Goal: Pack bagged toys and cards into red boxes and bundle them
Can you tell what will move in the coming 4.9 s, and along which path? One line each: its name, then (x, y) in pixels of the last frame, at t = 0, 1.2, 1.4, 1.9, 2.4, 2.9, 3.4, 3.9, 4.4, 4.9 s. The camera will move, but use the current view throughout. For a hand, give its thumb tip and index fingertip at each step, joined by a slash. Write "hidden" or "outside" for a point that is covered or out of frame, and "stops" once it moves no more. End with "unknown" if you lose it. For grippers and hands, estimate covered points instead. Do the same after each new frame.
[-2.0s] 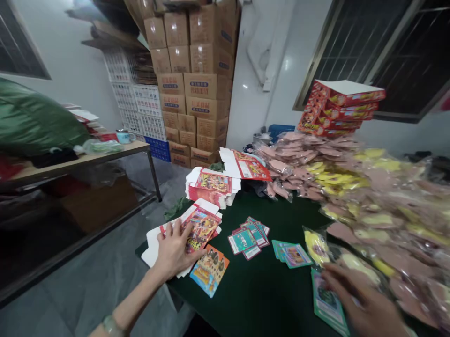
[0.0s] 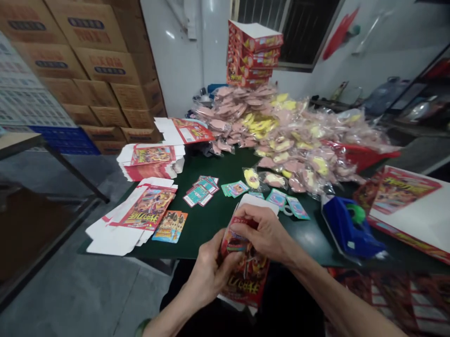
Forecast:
red printed toy box: (246, 257) (236, 200) (236, 202) (236, 214) (236, 215) (243, 214) (245, 215) (248, 219) (254, 219) (254, 220)
left hand: (238, 250)/(234, 235) (231, 199)/(228, 191) (230, 201)/(228, 192) (227, 223)/(224, 214) (222, 207)/(222, 193) (227, 194)/(227, 184) (225, 209)/(240, 201) (241, 214)/(249, 208) (238, 217)/(254, 205) (247, 224)/(257, 210)
right hand: (232, 224)/(235, 230) (243, 231)/(245, 215) (218, 263)/(221, 238) (260, 219)/(272, 200) (258, 212)/(255, 198) (267, 204)/(266, 191) (269, 207)/(264, 203) (271, 209)/(262, 202) (275, 210)/(265, 203) (273, 218)/(267, 207)

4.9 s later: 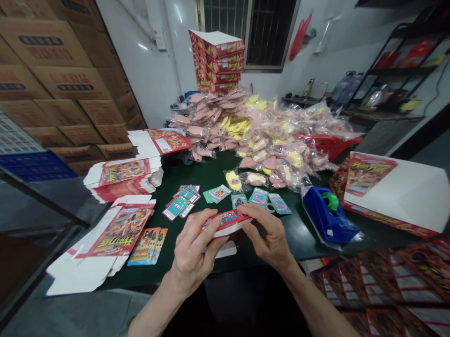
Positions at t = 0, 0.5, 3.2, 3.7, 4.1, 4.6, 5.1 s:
left hand: (220, 235)/(224, 219) (217, 235)/(220, 220) (220, 223)/(207, 210) unknown
right hand: (244, 224)/(237, 213) (231, 224)/(227, 223) (342, 208)/(339, 209) (343, 219)/(341, 218) (334, 221)/(334, 223) (230, 234)/(228, 249) (222, 229)/(225, 250)

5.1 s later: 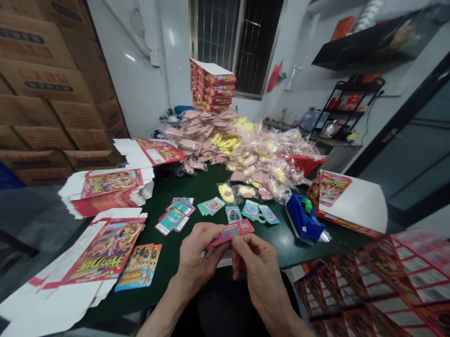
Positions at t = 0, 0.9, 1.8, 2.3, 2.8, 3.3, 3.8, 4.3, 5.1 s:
red printed toy box: (229, 238) (213, 234) hidden hidden hidden (202, 244) (210, 263) (213, 280) (224, 267)
bagged pink toy: hidden hidden hidden (196, 161) (201, 214) (224, 213) (242, 237) (251, 230) (235, 236)
left hand: (224, 242)/(225, 229) (196, 227)/(194, 218) unknown
right hand: (233, 235)/(236, 256) (237, 249)/(233, 248) (229, 178)/(231, 173) (192, 164)/(195, 161) (199, 209)/(192, 210) (217, 211)/(213, 210) (261, 221)/(261, 210) (259, 219)/(249, 222) (245, 249)/(231, 223)

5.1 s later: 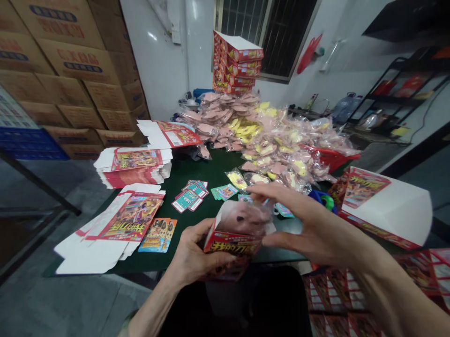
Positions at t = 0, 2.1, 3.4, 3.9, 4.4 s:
red printed toy box: (233, 248) (178, 242) (136, 257) hidden hidden
left hand: (235, 257)/(229, 228) (184, 246)/(176, 236) (154, 258)/(137, 252) unknown
right hand: (258, 234)/(247, 207) (268, 205)/(266, 209) (246, 189)/(240, 186) (223, 199)/(230, 199) (234, 183)/(234, 187)

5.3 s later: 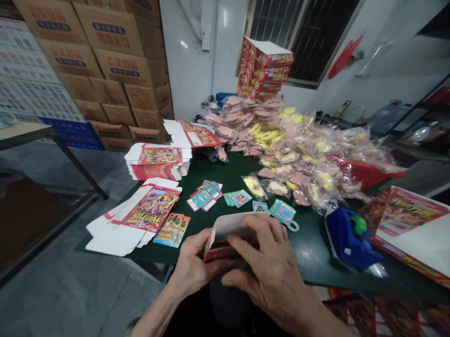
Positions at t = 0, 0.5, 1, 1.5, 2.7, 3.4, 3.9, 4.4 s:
red printed toy box: (232, 243) (220, 224) (218, 230) (219, 234) (216, 236) (232, 228) stops
left hand: (232, 259)/(226, 238) (216, 232)/(195, 207) (197, 218)/(197, 209) (194, 223)/(205, 221) (201, 236)/(205, 226) (228, 233)/(225, 223) (233, 235)/(228, 223) (233, 235)/(228, 224)
right hand: (223, 268)/(228, 238) (236, 221)/(245, 202) (247, 216)/(243, 206) (243, 240)/(239, 225) (236, 244)/(236, 223) (248, 232)/(249, 224) (382, 242)/(379, 247) (378, 230)/(372, 230)

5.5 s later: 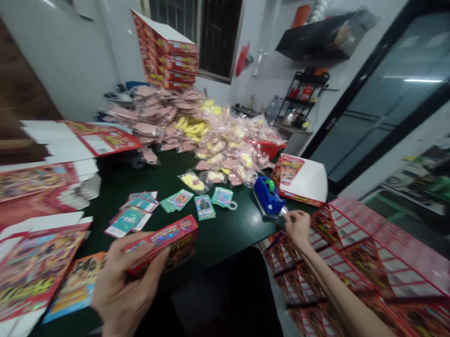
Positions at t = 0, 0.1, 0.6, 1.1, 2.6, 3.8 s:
red printed toy box: (165, 248) (167, 247) (164, 252) (168, 254) hidden (306, 173)
left hand: (166, 250)/(153, 247) (164, 249)/(154, 247) (165, 253)/(151, 245) (164, 259)/(172, 240) (246, 220)/(257, 205) (298, 207)/(298, 200)
right hand: (282, 208)/(283, 210) (278, 214)/(277, 220) (178, 246)/(199, 212) (169, 252)/(195, 217) unknown

